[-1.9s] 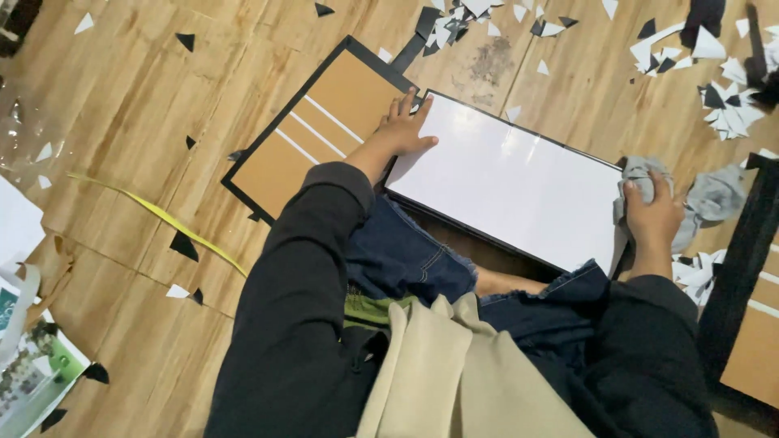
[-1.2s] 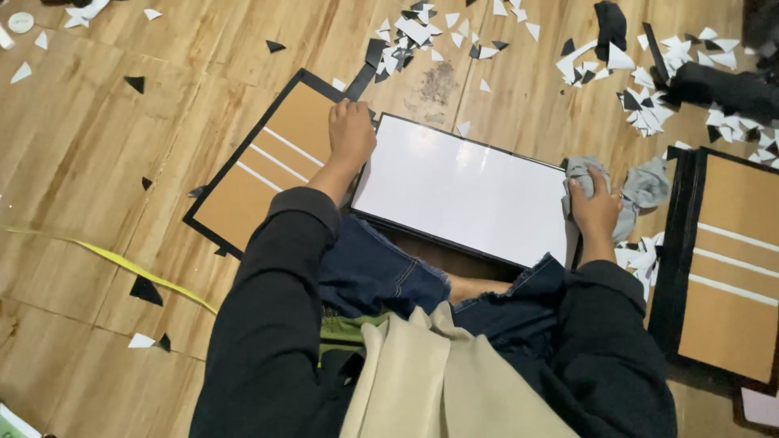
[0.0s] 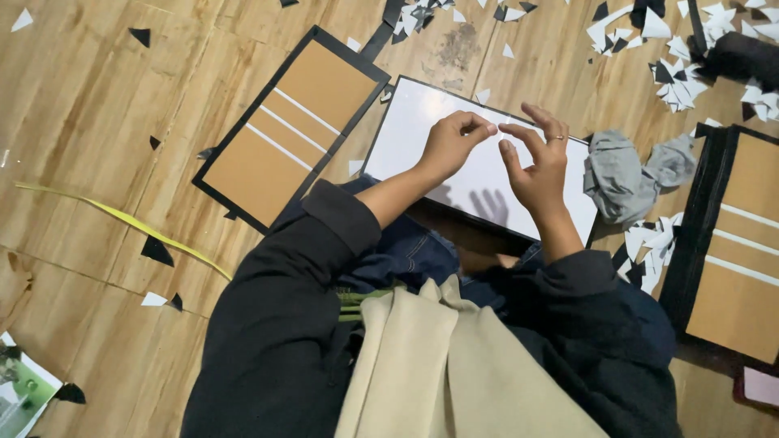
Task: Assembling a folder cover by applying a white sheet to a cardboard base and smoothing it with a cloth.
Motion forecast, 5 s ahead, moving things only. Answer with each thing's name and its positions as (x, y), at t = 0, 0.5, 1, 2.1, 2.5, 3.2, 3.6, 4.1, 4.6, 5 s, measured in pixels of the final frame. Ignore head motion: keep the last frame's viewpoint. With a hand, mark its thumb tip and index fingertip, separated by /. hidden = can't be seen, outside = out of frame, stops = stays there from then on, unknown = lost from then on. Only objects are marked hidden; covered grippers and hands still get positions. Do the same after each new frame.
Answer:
grey cloth: (631, 174) (631, 174) (631, 174) (624, 163) (687, 158) (571, 165) (556, 177) (548, 166) (548, 164) (542, 160)
left hand: (492, 126)/(491, 131) (499, 134)/(501, 142) (512, 147)/(519, 138) (414, 94)/(416, 104) (401, 152)/(402, 97) (402, 160)/(410, 98) (403, 155)/(412, 97) (404, 158)/(410, 107) (406, 155)/(413, 109) (398, 151)/(410, 111)
right hand: (505, 139)/(502, 129) (509, 138)/(513, 140) (524, 140)/(528, 141) (596, 161)/(623, 150) (723, 133)/(749, 126) (468, 159)/(482, 132) (454, 213)/(460, 206) (443, 158)/(448, 146) (432, 181)/(451, 168) (430, 164)/(424, 137)

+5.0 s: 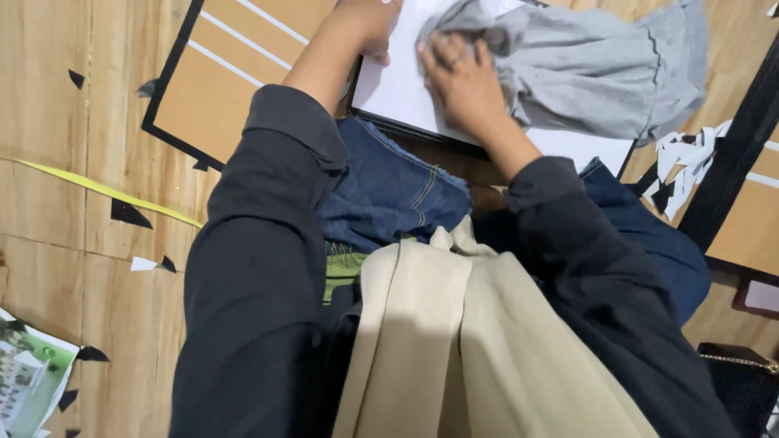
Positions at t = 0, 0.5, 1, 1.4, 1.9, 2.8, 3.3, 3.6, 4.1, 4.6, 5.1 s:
grey cloth: (578, 71) (566, 88) (587, 78) (605, 63) (622, 66) (624, 81) (644, 88) (650, 84) (636, 104) (642, 107) (647, 92)
left hand: (386, 64)/(398, 1) (394, 39)/(384, 24) (411, 100)/outside (410, 96)/outside (408, 89)/outside (410, 88)/outside (408, 82)/outside (408, 85)/outside (411, 87)/outside (450, 110)/(474, 47) (482, 153)/(520, 98)
right hand: (429, 82)/(420, 45) (446, 142)/(412, 116) (444, 109)/(436, 73) (473, 57)/(482, 17) (520, 24)/outside (498, 93)/(505, 80) (552, 94)/(566, 82) (557, 73)/(561, 75) (529, 161)/(507, 144) (559, 140)/(546, 116) (552, 89)/(552, 63)

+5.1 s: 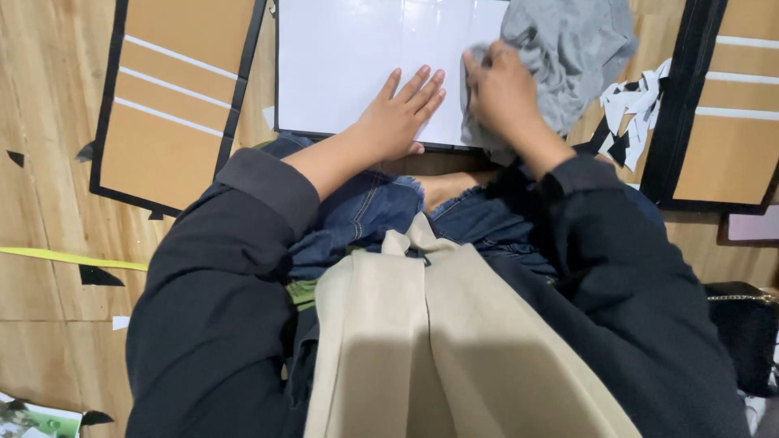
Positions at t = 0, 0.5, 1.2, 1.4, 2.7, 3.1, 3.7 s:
grey cloth: (562, 61) (566, 68) (588, 57) (594, 61) (594, 46) (594, 52) (589, 48)
left hand: (422, 151)/(445, 90) (419, 152)/(447, 93) (408, 143)/(430, 78) (398, 128)/(409, 55) (371, 116)/(362, 26) (338, 63)/outside (302, 45)/(285, 35)
right hand: (474, 75)/(467, 50) (472, 62)/(473, 34) (524, 32)/outside (553, 59)/(558, 20) (579, 55)/(585, 13) (558, 69)/(553, 33) (528, 62)/(520, 28)

